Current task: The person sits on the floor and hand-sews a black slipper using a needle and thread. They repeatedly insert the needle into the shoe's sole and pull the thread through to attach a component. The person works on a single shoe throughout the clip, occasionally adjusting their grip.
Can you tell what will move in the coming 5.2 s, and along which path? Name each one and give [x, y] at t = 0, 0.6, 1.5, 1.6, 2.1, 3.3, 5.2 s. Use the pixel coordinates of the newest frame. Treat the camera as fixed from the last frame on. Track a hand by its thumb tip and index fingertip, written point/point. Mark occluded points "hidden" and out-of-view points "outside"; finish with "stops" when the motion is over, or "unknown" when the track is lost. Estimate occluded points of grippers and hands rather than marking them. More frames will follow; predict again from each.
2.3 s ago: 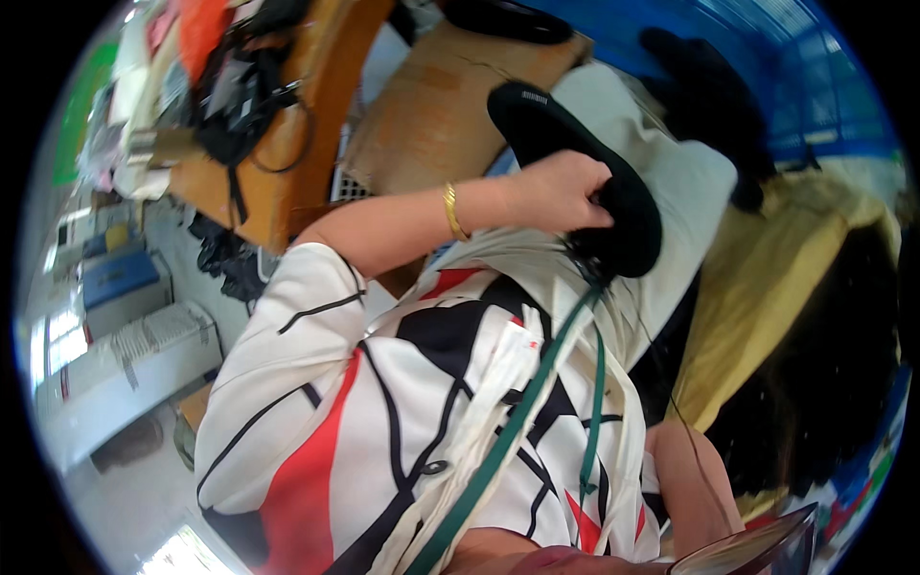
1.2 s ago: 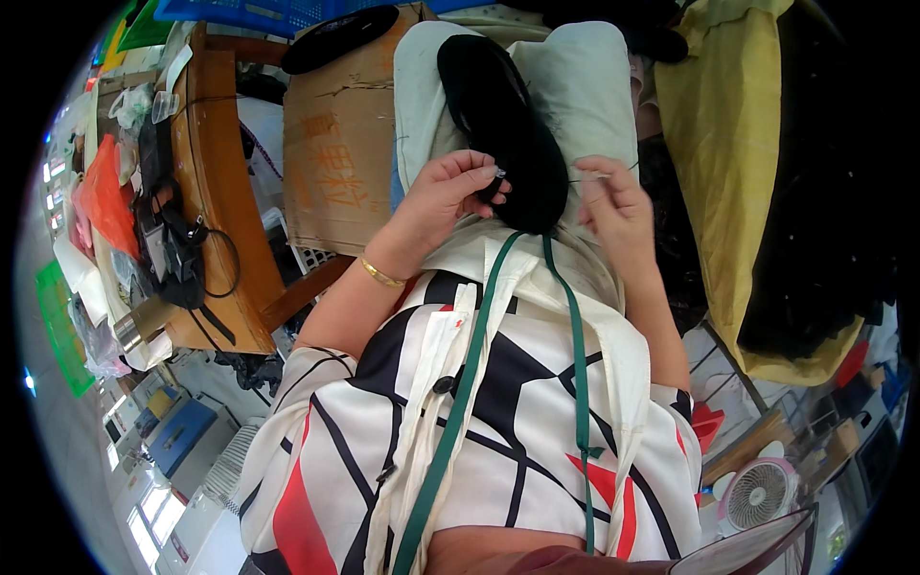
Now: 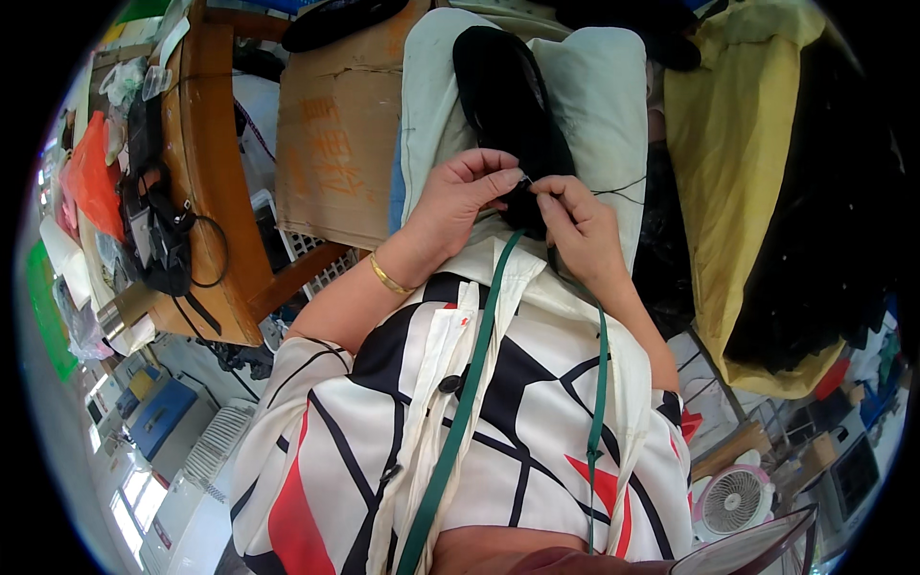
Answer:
needle with black thread: [533, 184] [542, 192] [551, 192] [552, 193] [549, 192] [533, 163] hidden
left hand: [511, 172]/[513, 164] [523, 181]/[529, 173] [531, 192]/[534, 183] [531, 191]/[534, 182] [530, 189]/[533, 180] [508, 187]/[510, 178] [506, 203]/[514, 190]
right hand: [545, 201]/[536, 191] [552, 207]/[544, 199] [551, 202]/[548, 199] [551, 204]/[548, 199] [548, 207]/[546, 198] [535, 171]/[531, 158] unknown

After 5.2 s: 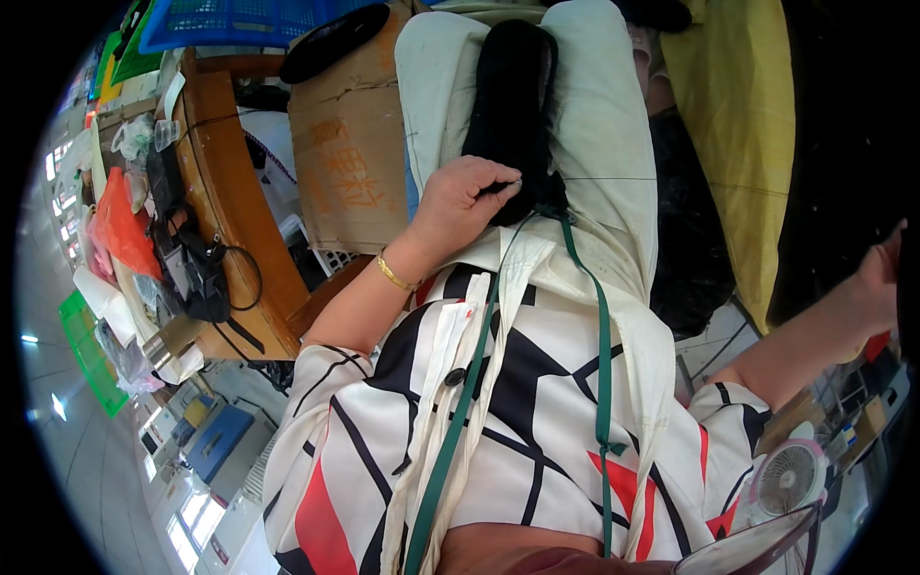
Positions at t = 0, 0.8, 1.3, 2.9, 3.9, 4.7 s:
left hand: [509, 191]/[514, 177] [499, 208]/[510, 192] [500, 208]/[510, 193] [511, 189]/[511, 177] [502, 192]/[500, 177] [496, 196]/[497, 177]

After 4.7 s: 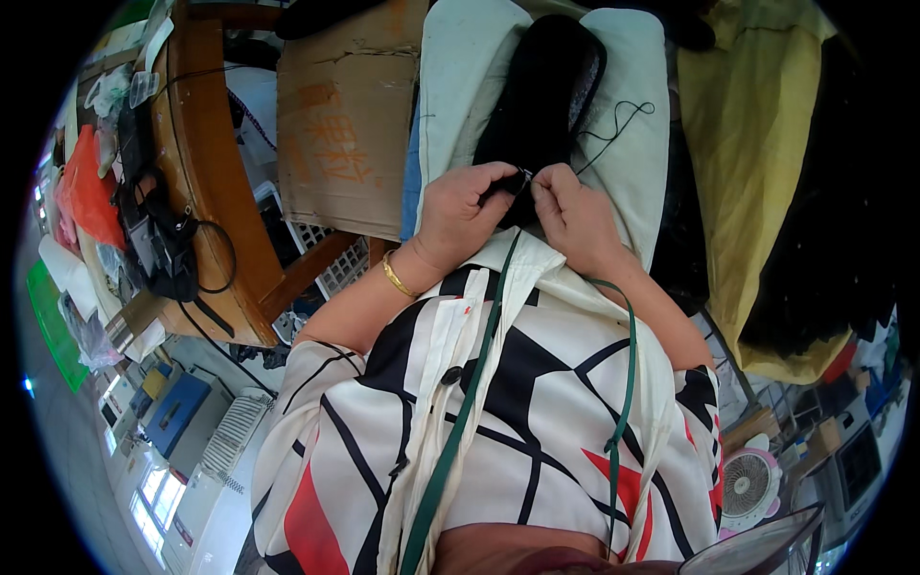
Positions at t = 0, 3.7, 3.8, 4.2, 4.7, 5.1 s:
black slipper: [538, 115] [499, 60] [460, 36] [478, 127] [484, 116] [481, 113]
needle with black thread: [529, 177] hidden hidden [864, 182] [531, 56] [488, 81]
small black bow with silver center: [525, 174] [483, 112] [428, 62] [450, 74] [468, 72] [474, 79]
left hand: [507, 194]/[513, 175] [409, 103]/[392, 90] [349, 50]/[345, 30] [451, 27]/[455, 14] [461, 81]/[436, 92] [464, 90]/[449, 82]

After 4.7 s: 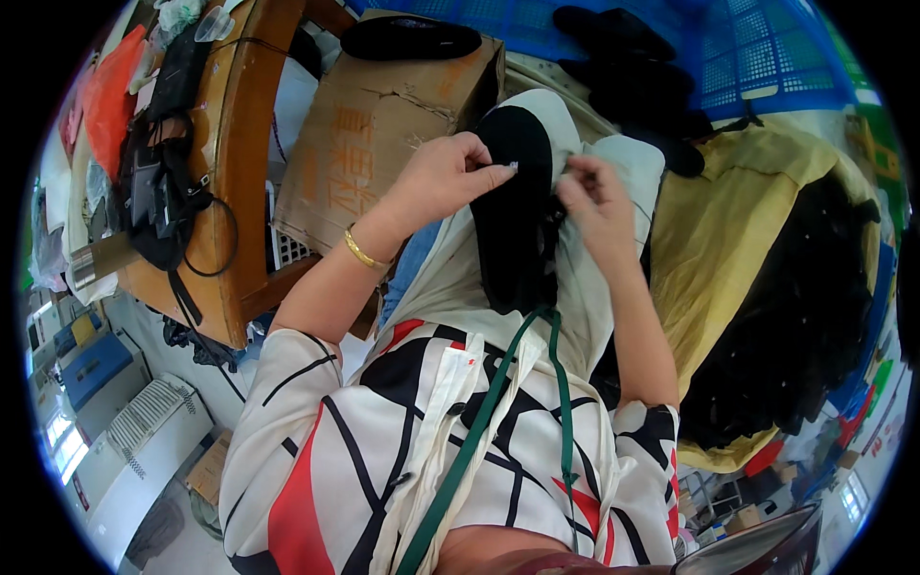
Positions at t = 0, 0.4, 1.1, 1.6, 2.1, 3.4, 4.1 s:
needle with black thread: [566, 170] [526, 180] [559, 202] [520, 173] [534, 217] [561, 208] [509, 178]
left hand: [506, 173]/[479, 172] [507, 182]/[497, 170] [504, 164]/[495, 151] [500, 183]/[508, 150] [502, 182]/[511, 161] [522, 162]/[502, 148] [498, 155]/[483, 160]
right hand: [569, 186]/[575, 168] [530, 189]/[534, 175] [559, 207]/[574, 214] [582, 173]/[555, 190] [581, 225]/[557, 249] [573, 222]/[567, 214] [518, 198]/[518, 194]

